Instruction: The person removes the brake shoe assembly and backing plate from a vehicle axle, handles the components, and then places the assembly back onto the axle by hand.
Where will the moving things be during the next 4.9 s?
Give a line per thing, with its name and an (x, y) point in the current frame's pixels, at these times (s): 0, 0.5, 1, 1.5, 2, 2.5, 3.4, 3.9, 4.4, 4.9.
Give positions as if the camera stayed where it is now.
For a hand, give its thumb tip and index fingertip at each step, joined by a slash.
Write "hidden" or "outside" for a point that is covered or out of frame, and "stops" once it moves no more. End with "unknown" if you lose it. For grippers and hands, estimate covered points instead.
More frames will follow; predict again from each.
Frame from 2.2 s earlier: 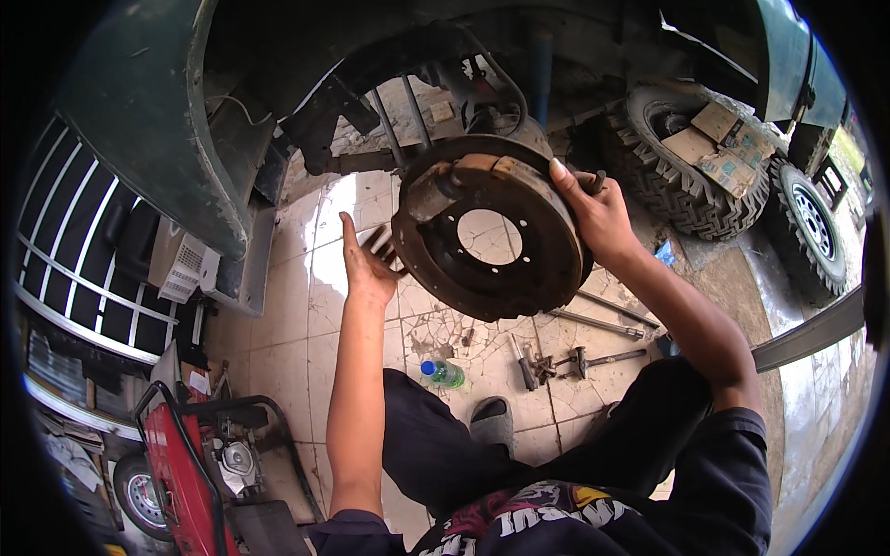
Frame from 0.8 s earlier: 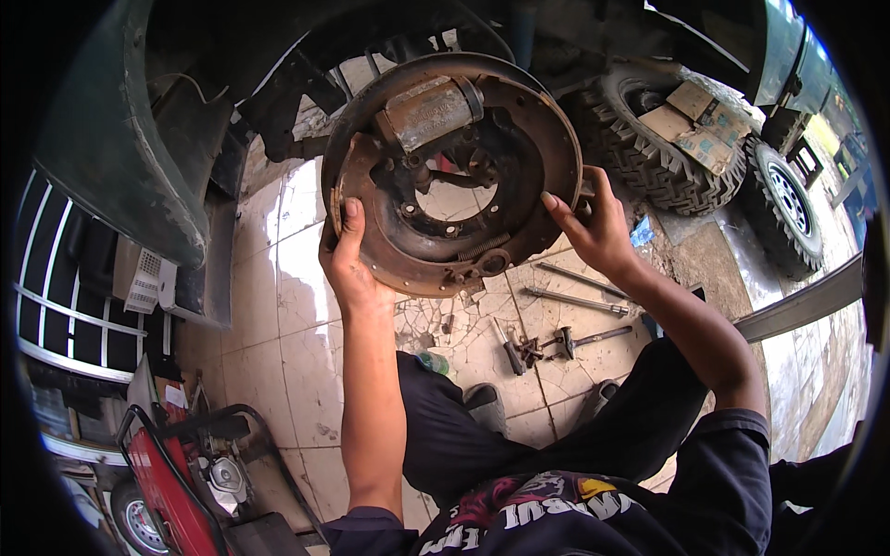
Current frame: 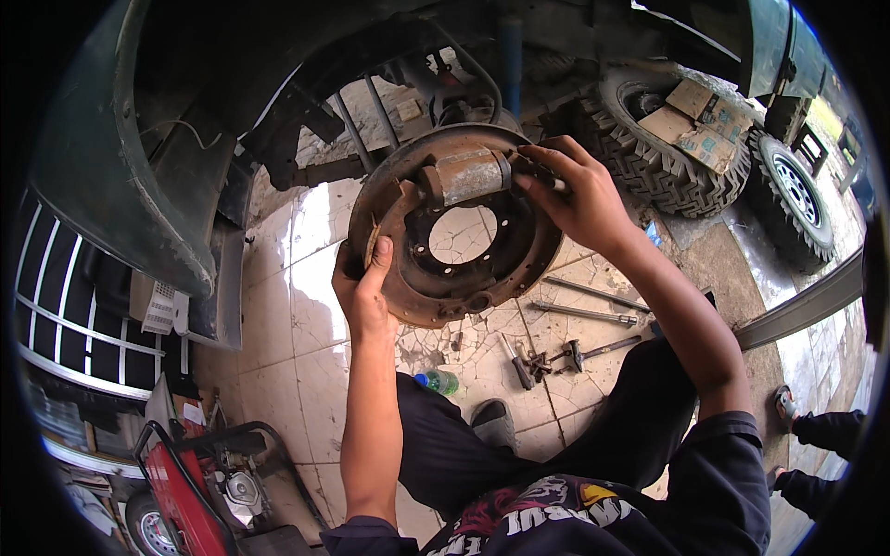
rusty brake backing plate with shoes: (455, 225) (462, 216) (466, 215) (471, 212) (452, 209) (449, 204) (467, 218) (472, 212) (476, 224) (473, 220)
thin rod-like hand tool: (545, 178) (582, 188) (563, 167) (577, 160) (564, 160) (570, 163) hidden hidden (584, 228) (581, 246)
left hand: (383, 237)/(372, 229) (381, 231)/(373, 217) (363, 230)/(363, 212) (369, 225)/(370, 207) (375, 228)/(365, 216) (366, 231)/(351, 213) (370, 218)/(380, 204) (373, 219)/(378, 206) (376, 218)/(389, 213) (377, 221)/(386, 214)
right hand: (527, 185)/(530, 147) (554, 183)/(538, 142) (565, 174)/(555, 139) (557, 159)/(563, 143) (565, 160)/(558, 133) (557, 164)/(563, 148) (569, 150)/(534, 170) (582, 149)/(549, 161) (568, 154)/(545, 164) (558, 144)/(535, 164)

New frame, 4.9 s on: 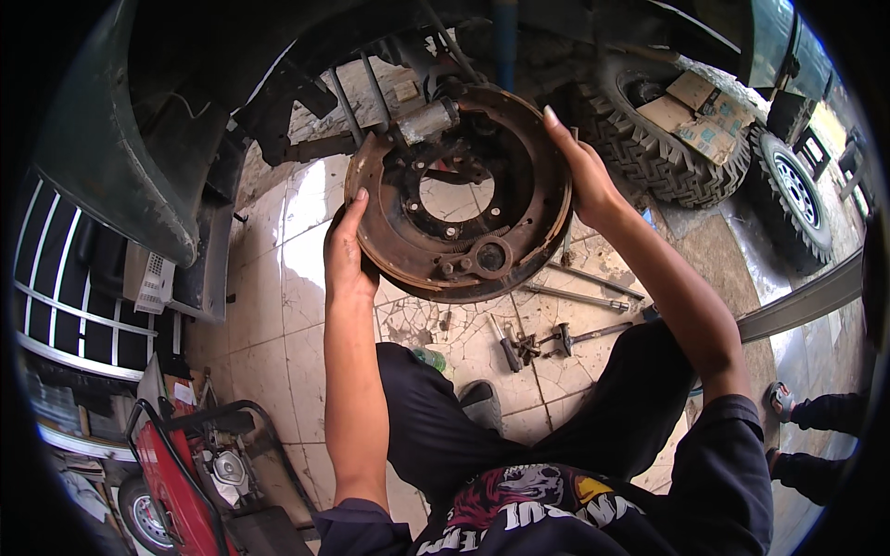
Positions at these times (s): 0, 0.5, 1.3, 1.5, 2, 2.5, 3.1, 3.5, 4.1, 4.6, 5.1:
rusty brake backing plate with shoes: (459, 193) (464, 194) (455, 182) (452, 182) (441, 170) (431, 163) (433, 159) (427, 158) (426, 156) (438, 163) (454, 177)
thin rod-like hand tool: (570, 222) (576, 210) (566, 181) (562, 181) (535, 159) (512, 149) (510, 141) (501, 141) (495, 142) (516, 146) (555, 185)
left hand: (362, 192)/(372, 187) (359, 189)/(372, 180) (345, 193)/(372, 189) (346, 196)/(372, 191) (360, 202)/(387, 190) (375, 202)/(408, 199) (391, 217)/(419, 209) (394, 218)/(423, 212) (397, 211)/(442, 225) (391, 214)/(423, 214) (379, 216)/(391, 203)
right hand: (547, 118)/(524, 139) (546, 137)/(530, 147) (535, 97)/(517, 109) (530, 96)/(512, 110) (513, 74)/(503, 93) (483, 65)/(480, 81) (481, 60)/(475, 77) (464, 55)/(467, 76) (452, 57)/(465, 76) (487, 67)/(485, 83) (531, 91)/(512, 105)

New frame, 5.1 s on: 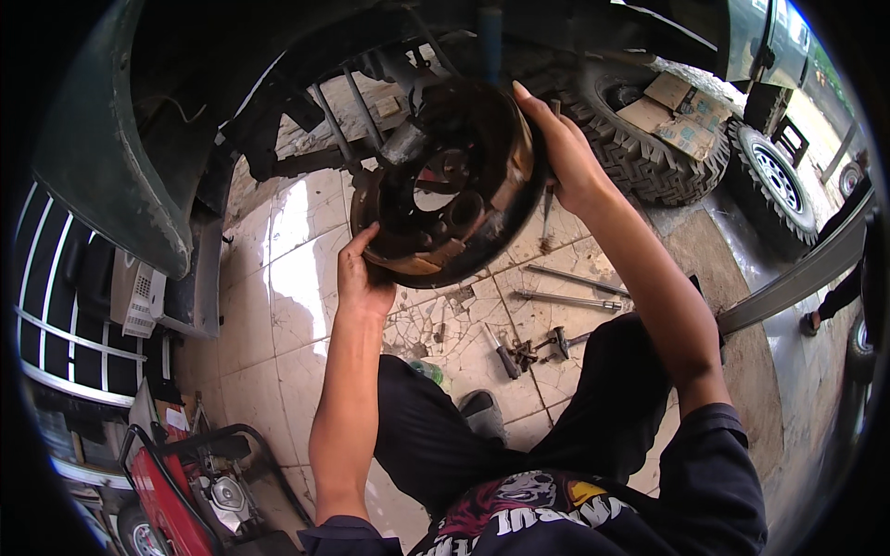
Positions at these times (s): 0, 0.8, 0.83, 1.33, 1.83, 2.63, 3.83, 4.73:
rusty brake backing plate with shoes: (449, 183) (426, 215) (426, 213) (438, 222) (449, 227) (477, 204) (381, 132) (389, 122)
thin rod-like hand tool: (549, 186) (547, 264) (550, 265) hidden hidden hidden hidden hidden
left hand: (374, 226)/(384, 212) (369, 227)/(337, 195) (375, 225)/(341, 193) (389, 250)/(368, 215) (391, 218)/(384, 220) (426, 207)/(413, 204) (297, 124)/(300, 120) (327, 95)/(323, 109)
right hand: (524, 95)/(503, 111) (485, 212)/(497, 212) (486, 213)/(498, 211) (495, 215)/(510, 203) (505, 229)/(530, 227) (532, 207)/(544, 189) (426, 136)/(465, 109) (417, 94)/(449, 89)

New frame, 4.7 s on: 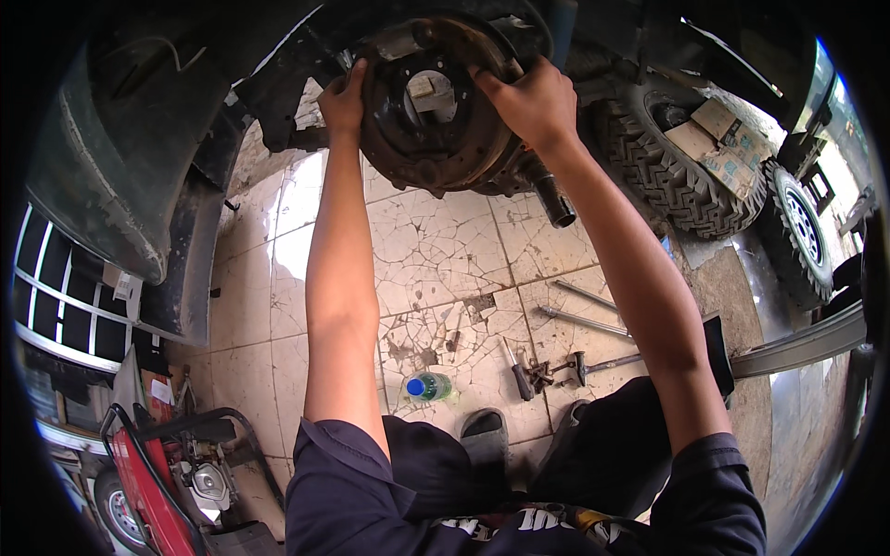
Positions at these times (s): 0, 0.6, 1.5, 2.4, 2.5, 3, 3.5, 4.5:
rusty brake backing plate with shoes: (437, 103) (448, 113) (459, 115) (534, 206) (548, 198) (554, 192) (535, 164) (535, 163)
left hand: (366, 62)/(358, 78) (369, 81)/(365, 87) (356, 74)/(353, 80) (463, 170)/(445, 184) (483, 166)/(460, 180) (515, 179)/(474, 173) (502, 156)/(461, 144) (492, 161)/(463, 126)
right hand: (481, 76)/(514, 78) (488, 76)/(516, 92) (536, 104)/(560, 99) (612, 177)/(610, 170) (623, 174)/(620, 166) (619, 178)/(621, 161) (593, 159)/(604, 143) (636, 147)/(632, 158)

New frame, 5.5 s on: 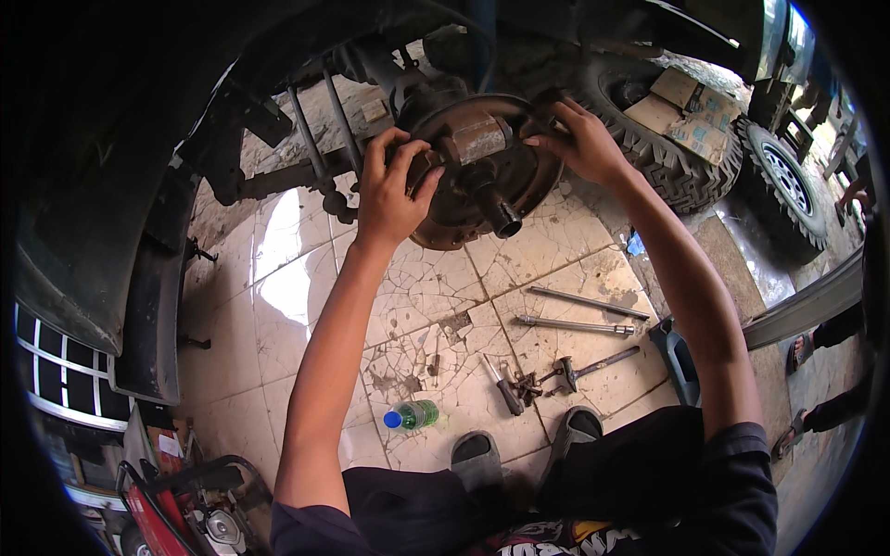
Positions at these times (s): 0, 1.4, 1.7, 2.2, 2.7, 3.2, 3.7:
thin rod-like hand tool: (555, 128) (554, 141) (566, 152) (572, 209) (563, 162) (565, 276) (557, 292)
left hand: (434, 169)/(423, 145) (449, 170)/(425, 148) (447, 170)/(418, 140) (444, 170)/(406, 135) (426, 172)/(398, 134) (419, 190)/(391, 141) (417, 195)/(391, 145)
right hand: (534, 140)/(537, 111) (541, 144)/(549, 129) (547, 160)/(557, 147) (556, 214)/(571, 213) (546, 160)/(557, 149) (548, 238)/(554, 263) (546, 280)/(554, 293)

